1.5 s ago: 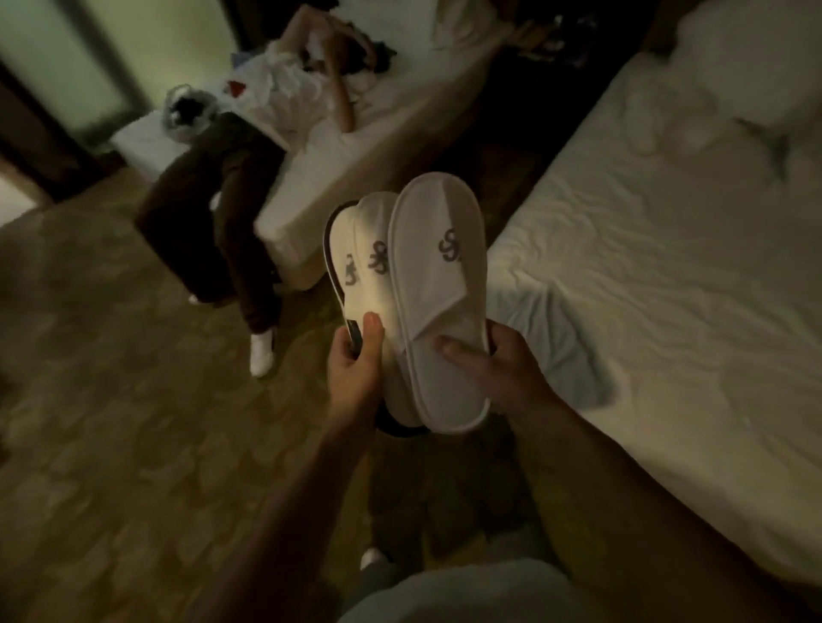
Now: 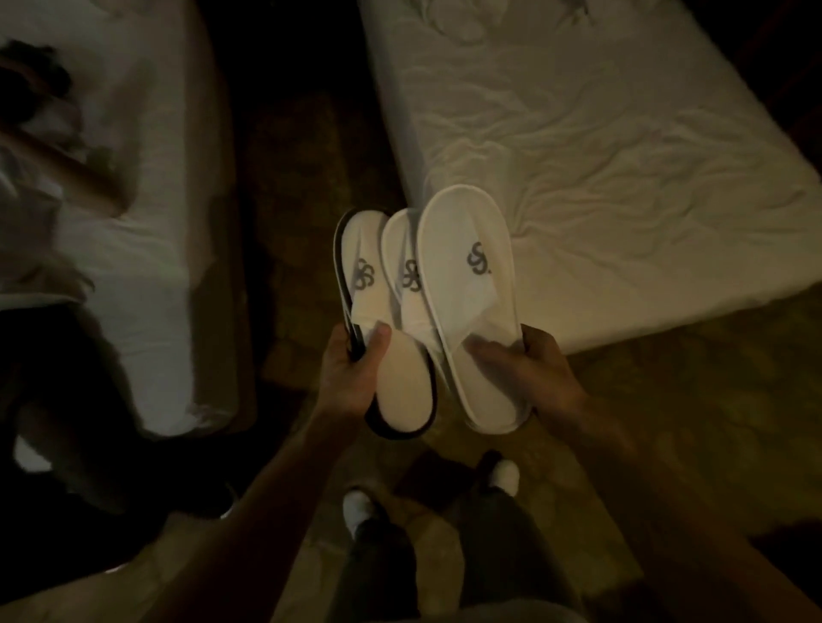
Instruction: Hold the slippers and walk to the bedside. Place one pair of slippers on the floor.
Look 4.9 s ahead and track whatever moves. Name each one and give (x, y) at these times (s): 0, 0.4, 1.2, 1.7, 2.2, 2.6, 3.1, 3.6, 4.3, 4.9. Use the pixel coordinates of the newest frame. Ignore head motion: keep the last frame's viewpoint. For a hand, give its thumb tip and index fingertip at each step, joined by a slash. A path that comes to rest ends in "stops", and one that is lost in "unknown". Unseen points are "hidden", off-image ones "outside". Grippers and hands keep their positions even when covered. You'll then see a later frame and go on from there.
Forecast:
white slipper with grey logo: (473, 308) (423, 296) (398, 352) (390, 371) (394, 396) (394, 366) (396, 354) stops
white slipper with grey logo: (411, 295) (383, 306) hidden hidden (389, 329) stops
pair of white slippers with dark trim: (380, 324) (322, 313) (335, 354) (336, 348) (347, 351) (353, 352) (352, 353) (346, 355) stops
left hand: (382, 327)/(379, 328) (323, 321)/(315, 319) (333, 351)/(328, 349) (333, 348)/(331, 345) (343, 350)/(339, 346) (348, 351)/(345, 348) (349, 350)/(346, 348) (343, 351)/(339, 349) stops
right hand: (470, 341)/(474, 333) (426, 320)/(430, 313) unknown

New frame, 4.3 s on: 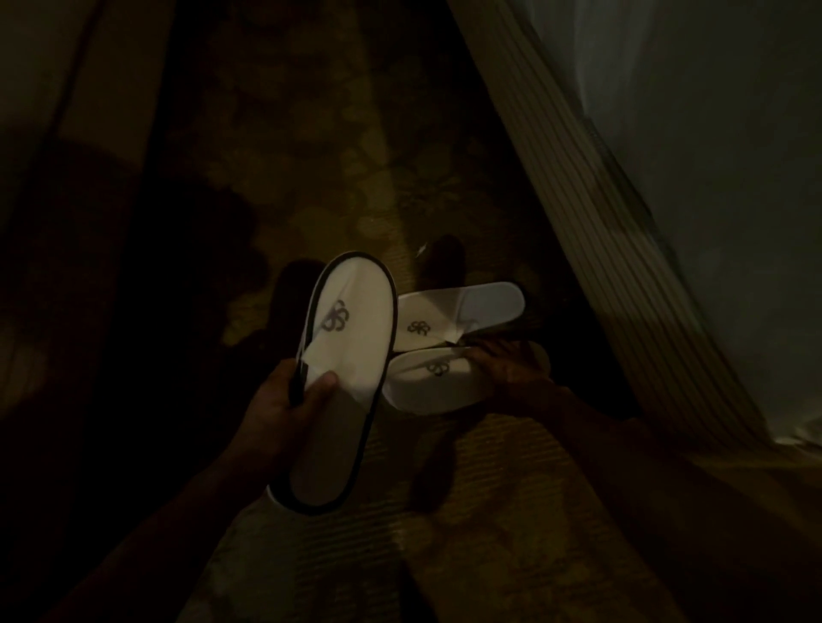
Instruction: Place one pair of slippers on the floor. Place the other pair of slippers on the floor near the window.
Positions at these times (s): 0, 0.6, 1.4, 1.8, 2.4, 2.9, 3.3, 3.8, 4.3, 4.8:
white slipper with grey logo: (459, 378) (457, 381) (670, 279) (670, 279) (670, 279) hidden hidden hidden hidden hidden

